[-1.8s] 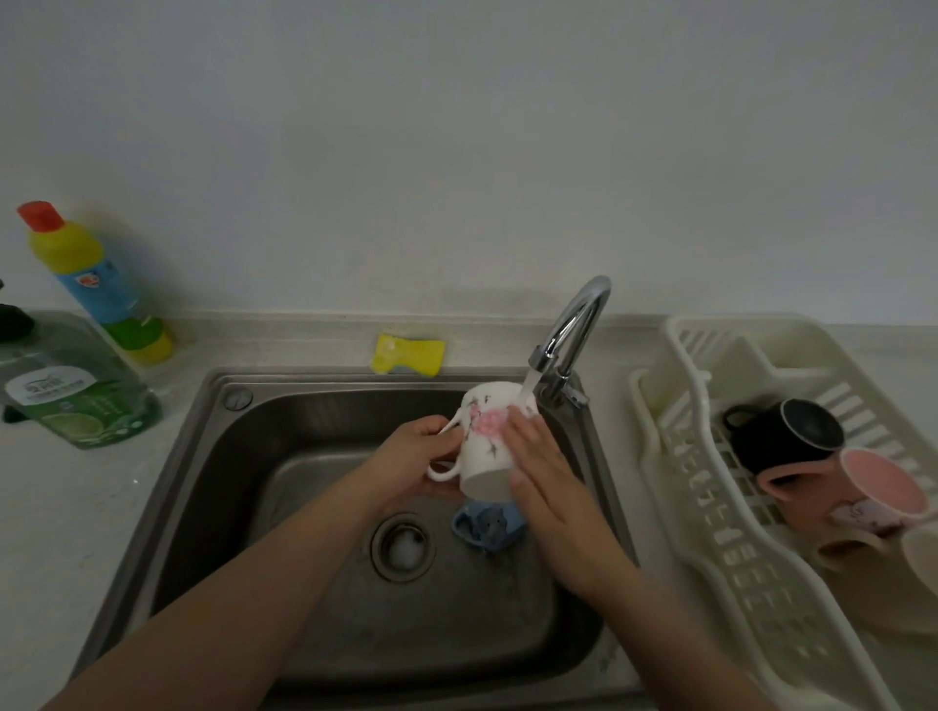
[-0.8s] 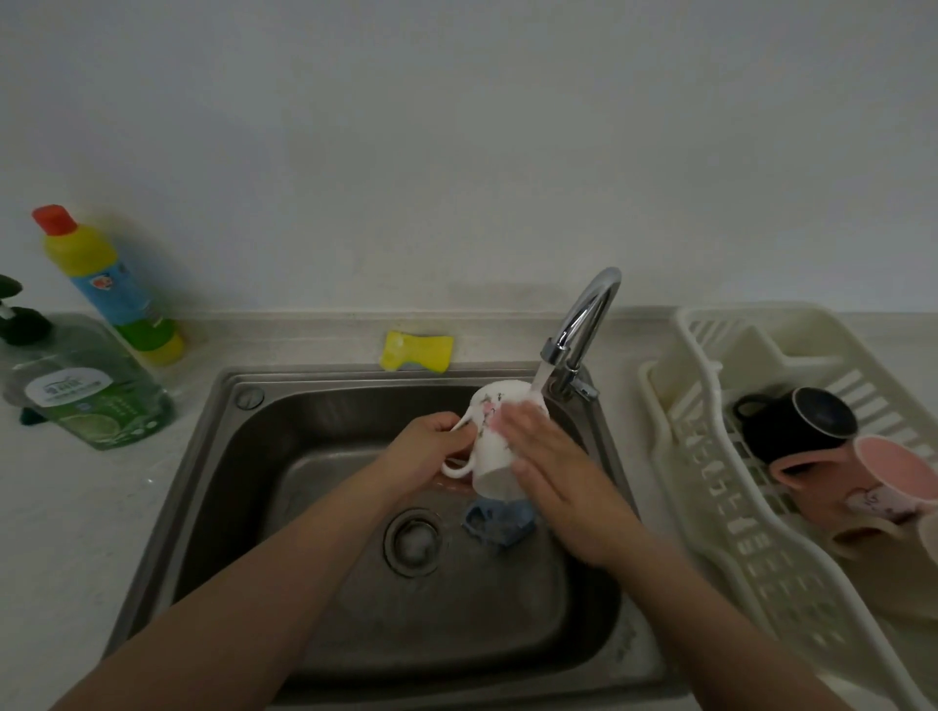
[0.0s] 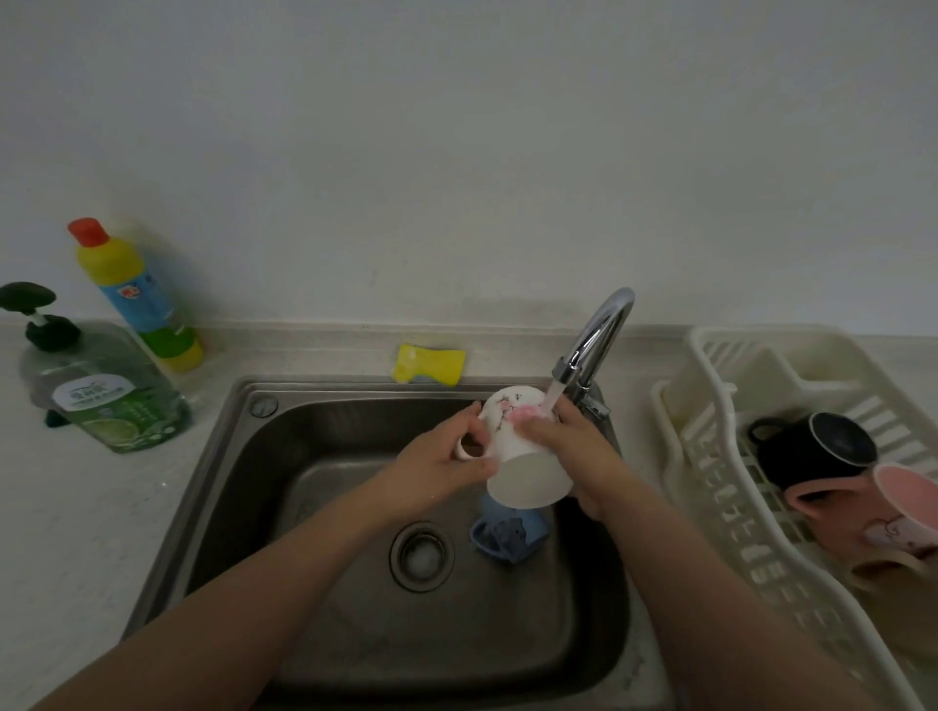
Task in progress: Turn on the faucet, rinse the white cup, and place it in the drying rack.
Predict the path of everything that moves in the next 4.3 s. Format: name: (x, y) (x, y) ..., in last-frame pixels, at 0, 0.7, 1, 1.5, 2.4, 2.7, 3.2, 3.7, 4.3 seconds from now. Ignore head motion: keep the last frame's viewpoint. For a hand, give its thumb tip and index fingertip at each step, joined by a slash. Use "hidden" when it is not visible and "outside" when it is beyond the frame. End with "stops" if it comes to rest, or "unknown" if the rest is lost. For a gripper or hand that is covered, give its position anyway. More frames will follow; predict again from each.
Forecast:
white floral mug: (523, 446) (537, 474) (516, 480) (525, 516) (509, 473) (493, 504) (540, 482) (509, 515) (522, 495)
left hand: (501, 462)/(489, 447) (502, 425)/(491, 447) (483, 430)/(475, 448) (489, 464)/(482, 488) (465, 443)/(466, 455) (456, 455)/(450, 475) (497, 440)/(494, 455) (475, 458)/(471, 474) (482, 444)/(481, 466)
right hand: (507, 423)/(520, 398) (530, 458)/(541, 435) (515, 459)/(528, 444) (520, 462)/(519, 491) (502, 462)/(516, 431) (492, 459)/(492, 475) (528, 449)/(535, 436) (512, 470)/(510, 476) (531, 451)/(541, 455)

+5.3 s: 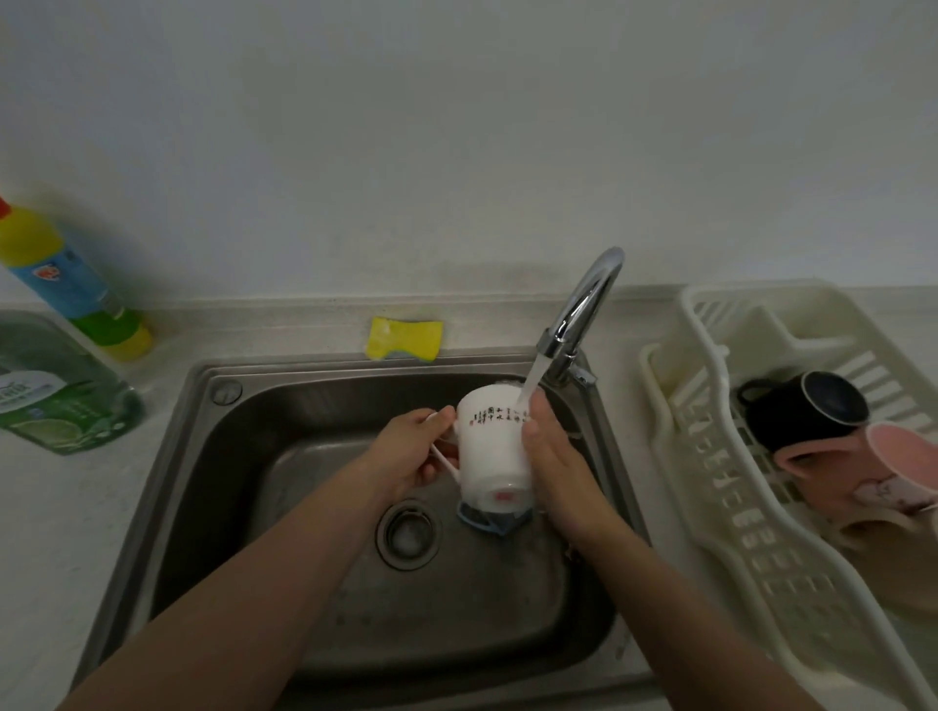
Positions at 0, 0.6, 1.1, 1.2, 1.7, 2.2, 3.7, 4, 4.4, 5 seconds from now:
white floral mug: (495, 447) (509, 469) (490, 443) (486, 447) (499, 441) (507, 470) (511, 466) (543, 459) (508, 440) (481, 443)
left hand: (449, 409)/(452, 431) (478, 411)/(475, 431) (447, 402)/(444, 424) (444, 405)/(442, 426) (458, 400)/(458, 421) (478, 410)/(475, 430) (476, 410)/(476, 428) (506, 405)/(503, 425) (465, 399)/(463, 421) (435, 403)/(440, 423)
right hand: (513, 422)/(528, 384) (501, 440)/(483, 405) (480, 501)/(471, 435) (489, 440)/(489, 390) (505, 459)/(530, 404) (504, 439)/(488, 395) (505, 440)/(490, 401) (560, 450)/(559, 403) (494, 511)/(478, 451) (499, 473)/(529, 415)

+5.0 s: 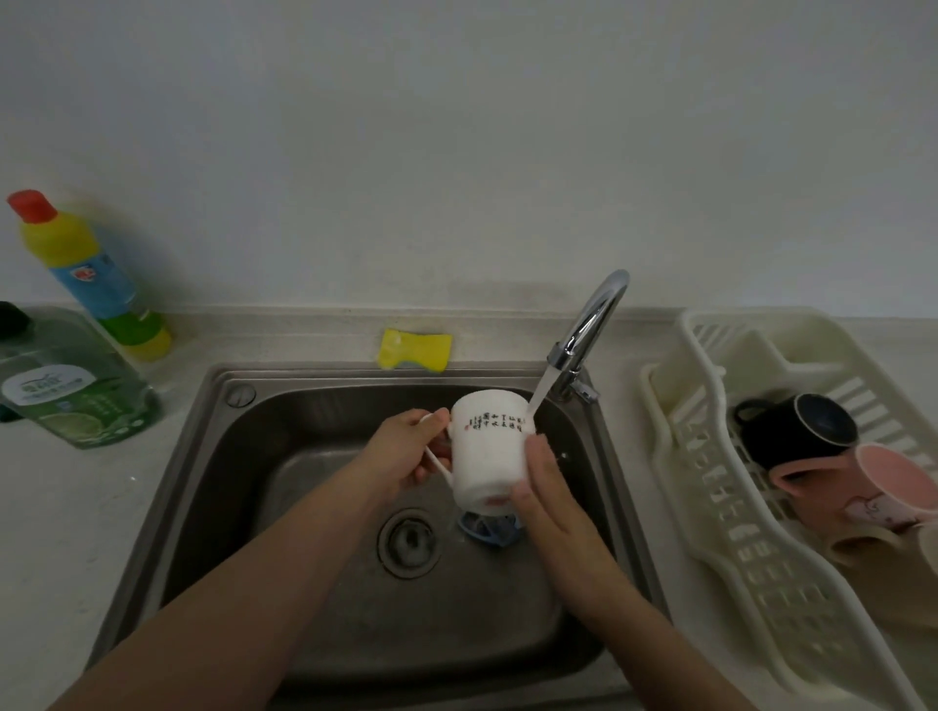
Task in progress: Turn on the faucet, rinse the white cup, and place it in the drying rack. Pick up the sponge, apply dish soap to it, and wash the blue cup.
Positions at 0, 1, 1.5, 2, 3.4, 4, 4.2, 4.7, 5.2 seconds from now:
white floral mug: (490, 450) (500, 467) (499, 467) (520, 492) (757, 465) (766, 468) (785, 461) stops
yellow and green sponge: (415, 349) (415, 349) (415, 349) (415, 349) (415, 349) (415, 349) (415, 349) (415, 349) (367, 352)
left hand: (445, 412)/(449, 431) (465, 465)/(463, 480) (461, 453)/(462, 470) (484, 461)/(484, 483) (748, 411)/(737, 421) (777, 412)/(763, 417) (671, 438)/(673, 431) (362, 425)/(361, 422) (281, 421)/(288, 418)
right hand: (509, 477)/(537, 425) (574, 403)/(577, 409) (595, 378)/(601, 400) (527, 478)/(538, 451) (790, 477)/(826, 457) (818, 468)/(836, 443) (722, 448)/(715, 424) (407, 399)/(412, 359) (373, 358)/(373, 352)

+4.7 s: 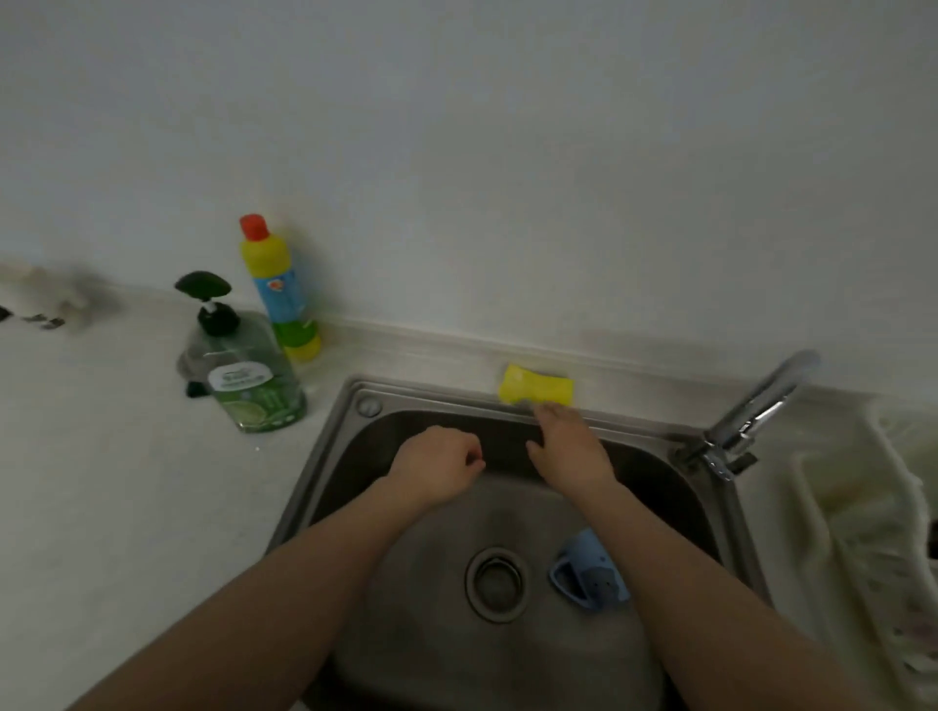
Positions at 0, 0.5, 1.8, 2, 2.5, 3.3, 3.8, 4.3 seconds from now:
blue cartoon mug: (592, 572) (592, 572) (592, 572) (592, 572) (598, 567) (544, 539) (469, 543) (455, 537)
yellow and green sponge: (536, 387) (492, 385) (355, 423) (506, 536) (642, 624) (630, 542) (548, 495) hidden
left hand: (486, 460)/(482, 456) (413, 442)/(417, 439) (231, 348)/(254, 300) (434, 484)/(447, 476) (559, 567)/(549, 560) (524, 531)/(521, 546) (460, 512)/(435, 527) (445, 511)/(442, 503)
right hand: (527, 441)/(536, 400) (498, 393)/(497, 387) (371, 427)/(360, 407) (520, 534)/(509, 517) (656, 618)/(643, 612) (638, 526)/(635, 508) (561, 580)/(530, 540) (479, 607)/(456, 535)

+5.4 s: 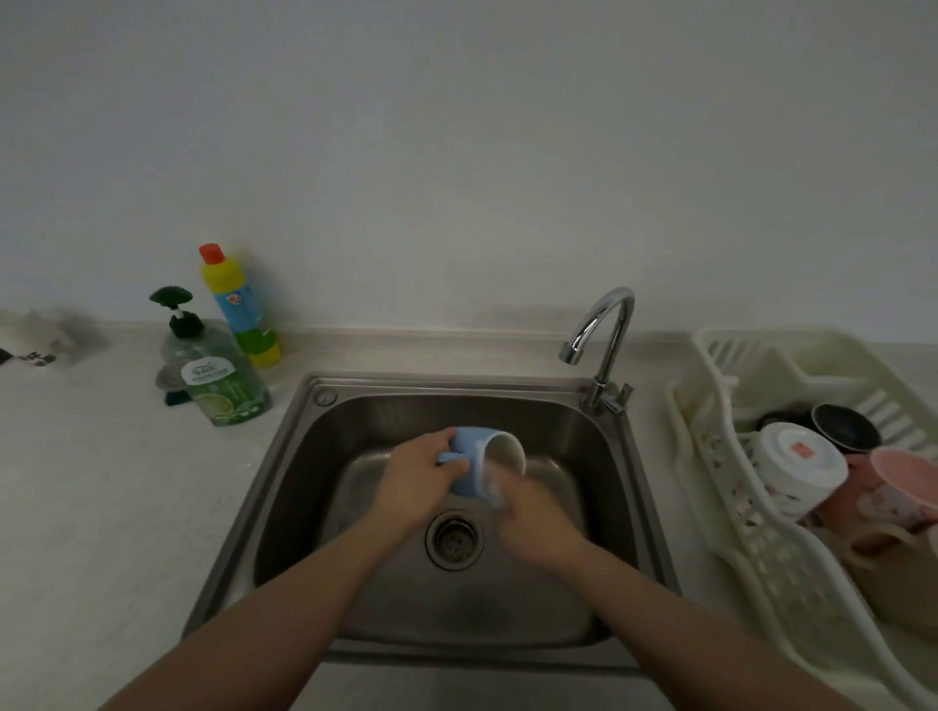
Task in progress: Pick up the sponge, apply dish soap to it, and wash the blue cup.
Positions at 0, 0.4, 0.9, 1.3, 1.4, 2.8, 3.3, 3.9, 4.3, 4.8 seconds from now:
blue cartoon mug: (485, 462) (477, 479) (449, 482) (440, 474) (445, 474) (450, 490) (456, 493) (456, 493) (443, 506) (457, 491)
yellow and green sponge: (495, 484) (497, 495) (467, 519) (516, 475) (512, 477) (456, 502) (469, 504) (470, 510) (503, 462) (459, 462)
left hand: (466, 458)/(467, 441) (470, 473)/(470, 472) (446, 469)/(443, 468) (431, 462)/(435, 443) (433, 462)/(436, 446) (431, 491)/(441, 472) (440, 502)/(443, 486) (447, 504)/(453, 482) (431, 478)/(426, 494) (439, 459)/(442, 485)
right hand: (482, 504)/(464, 475) (490, 477)/(482, 462) (465, 487)/(454, 477) (494, 527)/(478, 488) (442, 505)/(442, 482) (453, 522)/(436, 506) (461, 497)/(454, 489) (461, 498)/(461, 489) (505, 509)/(492, 449) (474, 528)/(453, 476)

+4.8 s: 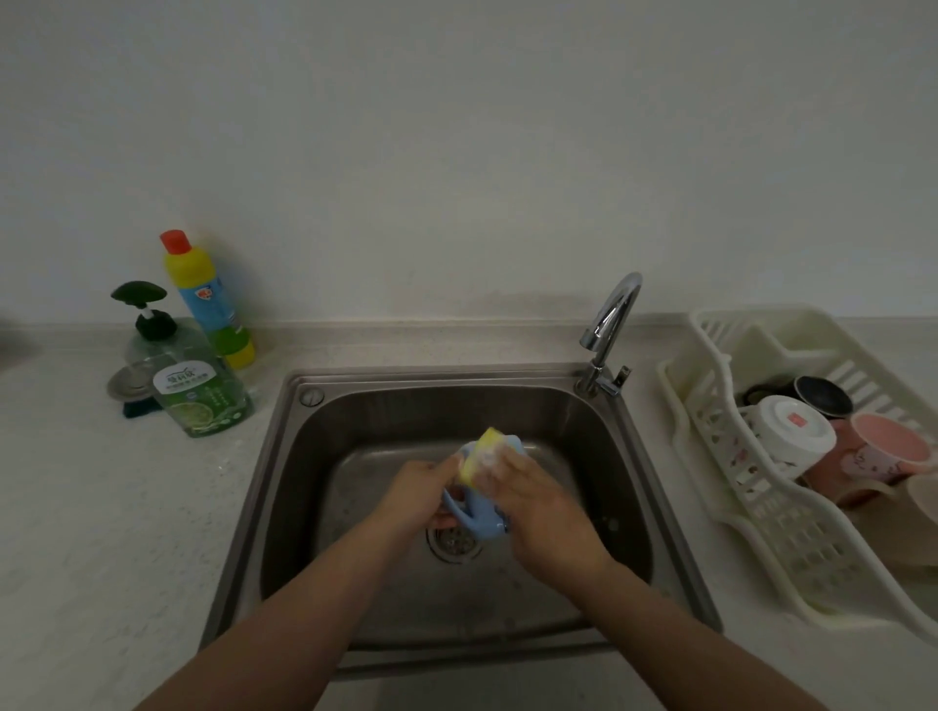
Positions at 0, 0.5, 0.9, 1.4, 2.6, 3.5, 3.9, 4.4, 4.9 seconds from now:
blue cartoon mug: (490, 487) (487, 473) (489, 481) (481, 469) (485, 465) (479, 449) (485, 463) (478, 452) (490, 465)
yellow and green sponge: (484, 456) (520, 453) (477, 463) (517, 470) (477, 502) (515, 453) (479, 466) (502, 435) (501, 419)
left hand: (462, 455)/(464, 481) (443, 443)/(452, 459) (457, 442)/(454, 473) (437, 441)/(445, 461) (446, 437)/(445, 462) (429, 426)/(445, 446) (446, 427)/(445, 456) (428, 426)/(437, 448) (445, 430)/(450, 455)
right hand: (505, 522)/(480, 471) (539, 490)/(523, 448) (499, 498)/(475, 465) (543, 509)/(519, 469) (498, 540)/(470, 511) (534, 484)/(510, 456) (509, 499)/(474, 474) (524, 471)/(498, 444) (508, 464)/(484, 439)

